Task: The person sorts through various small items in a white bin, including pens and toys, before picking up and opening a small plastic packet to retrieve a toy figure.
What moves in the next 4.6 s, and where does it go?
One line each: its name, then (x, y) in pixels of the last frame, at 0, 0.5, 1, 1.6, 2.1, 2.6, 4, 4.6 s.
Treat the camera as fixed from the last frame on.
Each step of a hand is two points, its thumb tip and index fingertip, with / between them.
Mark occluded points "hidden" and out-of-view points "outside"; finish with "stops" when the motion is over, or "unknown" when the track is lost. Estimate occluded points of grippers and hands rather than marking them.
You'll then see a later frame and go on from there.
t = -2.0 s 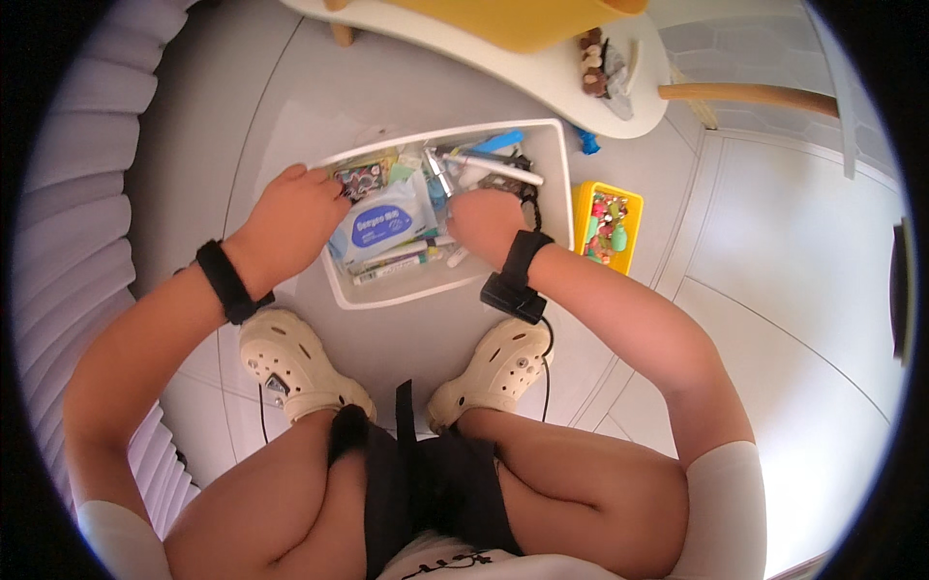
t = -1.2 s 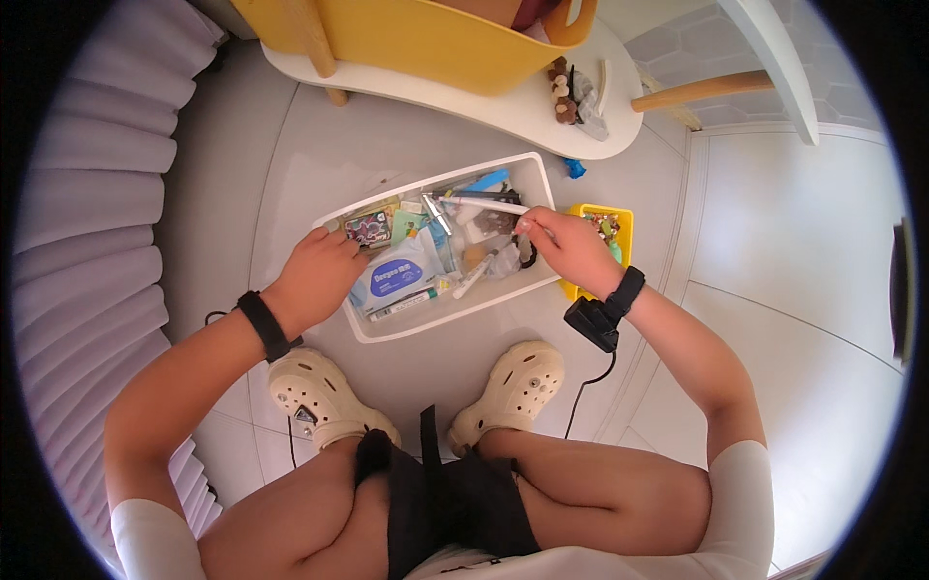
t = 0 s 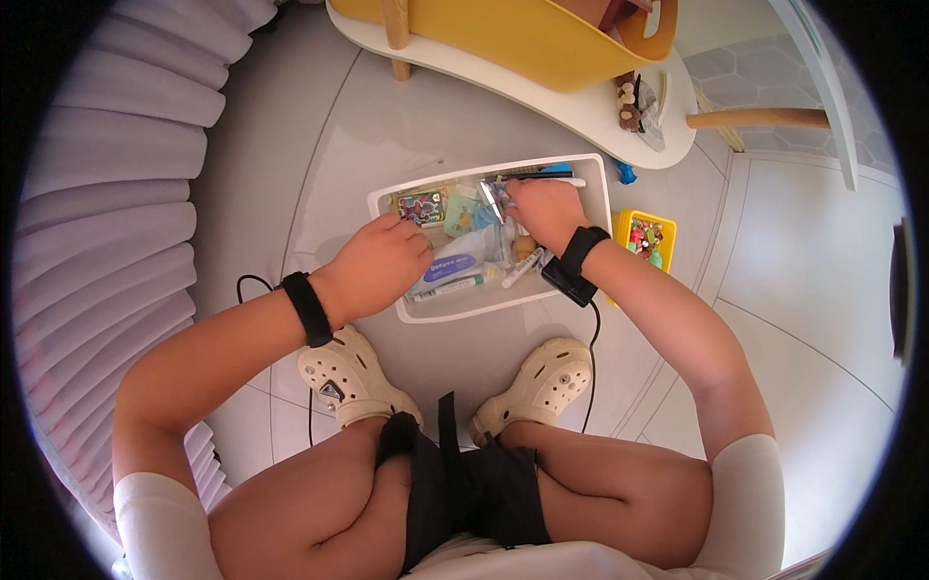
white plastic bin: (491, 239) (489, 239) (493, 241) (513, 235) stops
small clear packet with yellow toy figure: hidden hidden (529, 220) (533, 217) (536, 254) (574, 246) hidden hidden
thin black pencil: (534, 175) (534, 174) (543, 196) (552, 196) stops
left hand: (406, 268)/(412, 264) (403, 268)/(409, 262) (394, 254)/(406, 247) (475, 253)/(475, 209) (504, 264)/(518, 196) (514, 263)/(532, 243) (422, 223)/(444, 209) (397, 237)/(411, 228)
right hand: (515, 208)/(518, 200) (515, 204)/(518, 203) (542, 227)/(542, 217) (546, 225)/(542, 217) (554, 261)/(538, 249) (606, 258)/(580, 248) (546, 249)/(547, 244) (559, 252)/(562, 245)

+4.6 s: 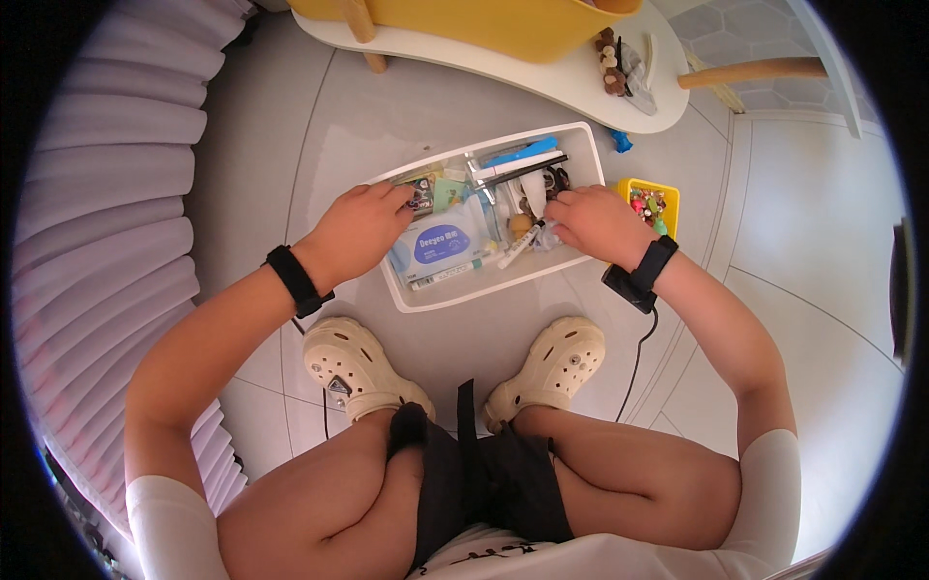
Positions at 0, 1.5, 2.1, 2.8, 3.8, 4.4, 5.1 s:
small clear packet with yellow toy figure: hidden (531, 240) (517, 261) (533, 336) (592, 564) outside outside
left hand: (390, 227)/(404, 217) (490, 287)/(495, 234) (499, 317)/(493, 278) (373, 307)/(441, 293) (468, 482)/(545, 463) (440, 535)/(551, 575) (472, 548)/(545, 546)
right hand: (559, 228)/(561, 221) (549, 253)/(561, 238) (548, 299)/(531, 259) (542, 400)/(519, 299) (615, 546)/(592, 527) outside outside

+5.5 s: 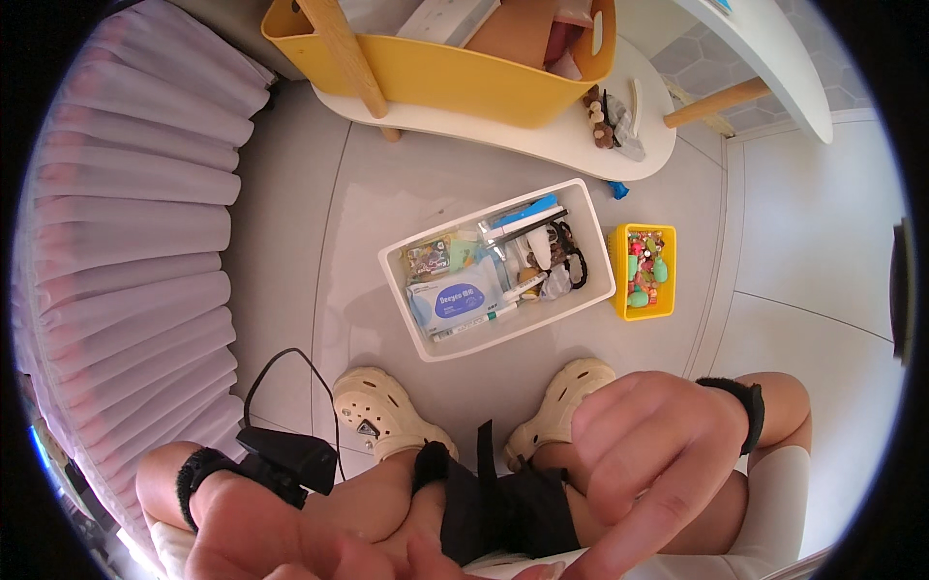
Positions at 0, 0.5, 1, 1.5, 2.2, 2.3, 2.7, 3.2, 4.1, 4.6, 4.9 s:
small clear packet with yellow toy figure: hidden hidden hidden hidden (572, 565) (571, 546) (536, 422) (522, 424) (498, 329) (491, 311) (491, 315)
crumpled white paper scrap: hidden hidden hidden hidden hidden hidden hidden (588, 359) (589, 332) (590, 317) (593, 315)
left hand: (459, 540)/(514, 559) outside/(513, 563) outside/(505, 562) (469, 573)/(488, 531) (494, 562)/(513, 510) (471, 536)/(491, 515) (455, 394)/(489, 349) (498, 438)/(521, 368) (471, 352)/(462, 310) (463, 330)/(463, 295) (458, 337)/(463, 302)
right hand: (611, 576)/outside (617, 571)/(596, 568) outside outside (620, 557)/(596, 552) (587, 516)/(567, 503) (560, 406)/(541, 382) (549, 407)/(527, 385) (531, 390)/(517, 325) (519, 339)/(506, 299) (520, 331)/(514, 304)

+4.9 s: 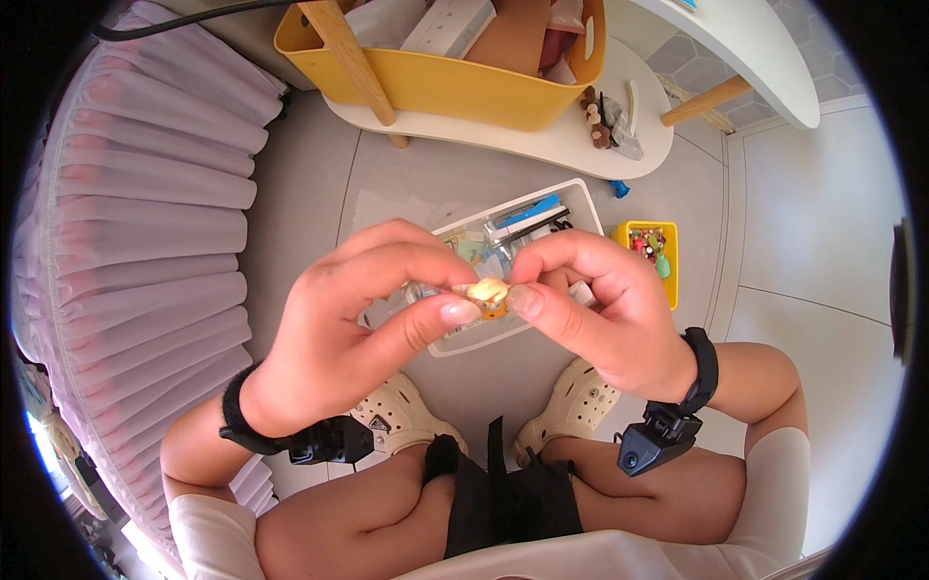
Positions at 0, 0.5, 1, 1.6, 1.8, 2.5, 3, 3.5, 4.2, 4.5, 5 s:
small clear packet with yellow toy figure: (489, 296) (487, 314) (548, 240) (663, 145) (650, 143) (655, 137) (652, 139) (568, 212) (524, 260) (515, 285) (513, 309)
crumpled white paper scrap: (582, 294) (573, 304) hidden hidden hidden hidden hidden hidden (578, 244) (575, 257) (571, 272)
left hand: (459, 317)/(464, 285) (458, 323)/(466, 302) (423, 284)/(427, 214) (425, 272)/(445, 256) (425, 270)/(443, 259) (417, 277)/(430, 263) (417, 284)/(432, 268) (489, 278)/(493, 218) (486, 275)/(492, 251) (483, 280)/(484, 255) (490, 309)/(492, 285)
right hand: (515, 309)/(510, 286) (522, 320)/(493, 297) (571, 236)/(555, 233) (672, 157)/(669, 156) (661, 152)/(656, 151) (665, 140)/(656, 156) (661, 145)/(660, 145) (585, 212)/(571, 208) (543, 260)/(529, 250) (538, 280)/(527, 274) (536, 303)/(517, 293)

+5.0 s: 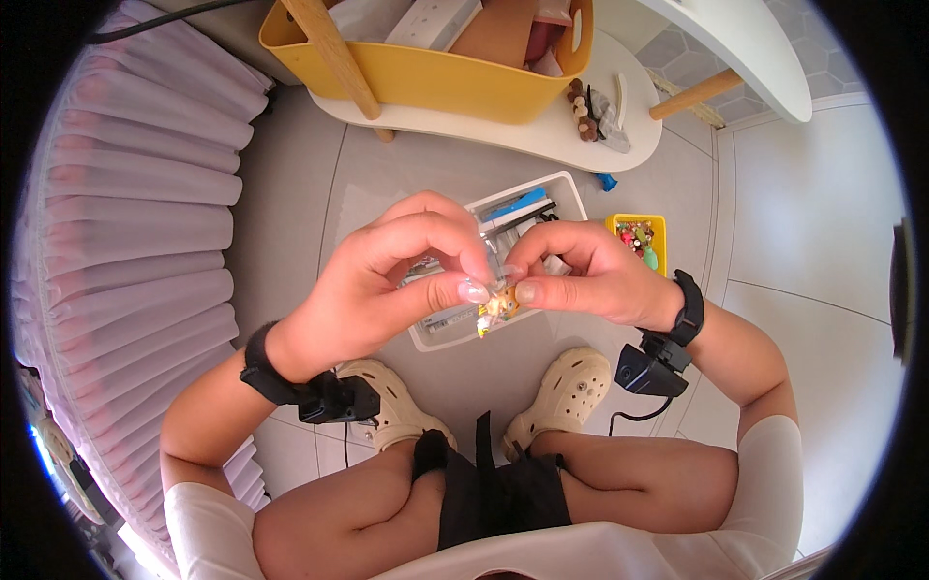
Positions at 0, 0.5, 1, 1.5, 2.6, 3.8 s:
small clear packet with yellow toy figure: (496, 303) (493, 315) (496, 308) (503, 281) (495, 282) (639, 197)
left hand: (473, 303)/(475, 279) (469, 310)/(473, 289) (461, 305)/(469, 287) (437, 317)/(481, 275) (428, 302)/(464, 274) (358, 238)/(361, 234)
right hand: (520, 297)/(501, 287) (519, 307)/(496, 297) (519, 293)/(497, 293) (530, 267)/(501, 272) (513, 271)/(498, 275) (664, 207)/(650, 203)

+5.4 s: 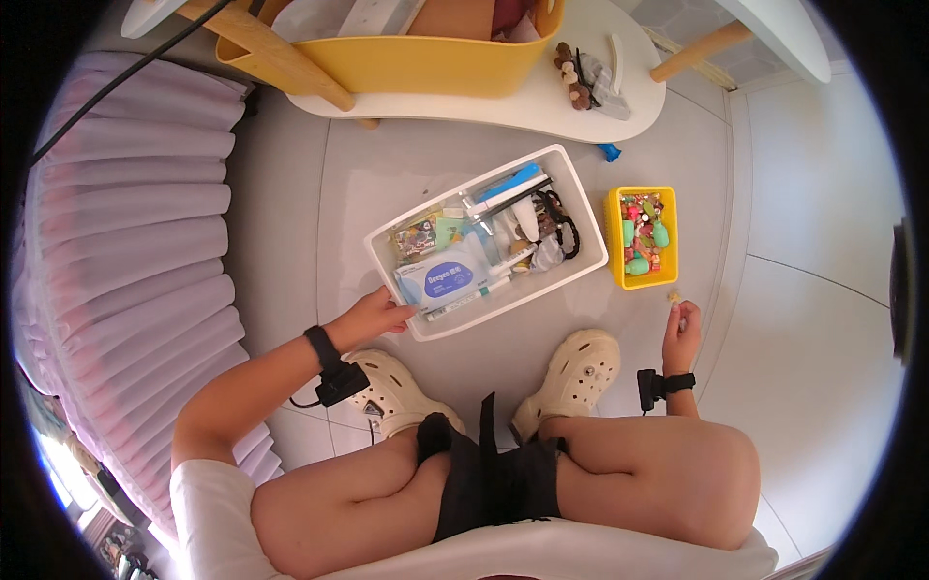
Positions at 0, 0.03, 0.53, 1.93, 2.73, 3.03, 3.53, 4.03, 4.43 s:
crumpled white paper scrap: hidden hidden hidden (637, 282) (463, 236) (479, 230) (495, 249) (479, 254) (482, 254)
blue and white wet wipes pack: (446, 277) (446, 277) (446, 277) (462, 255) (447, 258) stops
left hand: (415, 309)/(414, 299) (416, 308)/(416, 296) (406, 297)/(402, 292) (428, 248)/(437, 229) (463, 252)/(478, 232) (469, 247)/(490, 223) (464, 245)/(482, 229) (451, 253)/(458, 239) (455, 248)/(459, 233)
right hand: (674, 307)/(677, 305) (674, 306)/(678, 304) (674, 302)/(671, 293) (632, 291)/(617, 274) (474, 237)/(460, 226) (486, 240)/(472, 221) (503, 256)/(481, 229) (488, 260)/(465, 239) (493, 262)/(466, 243)

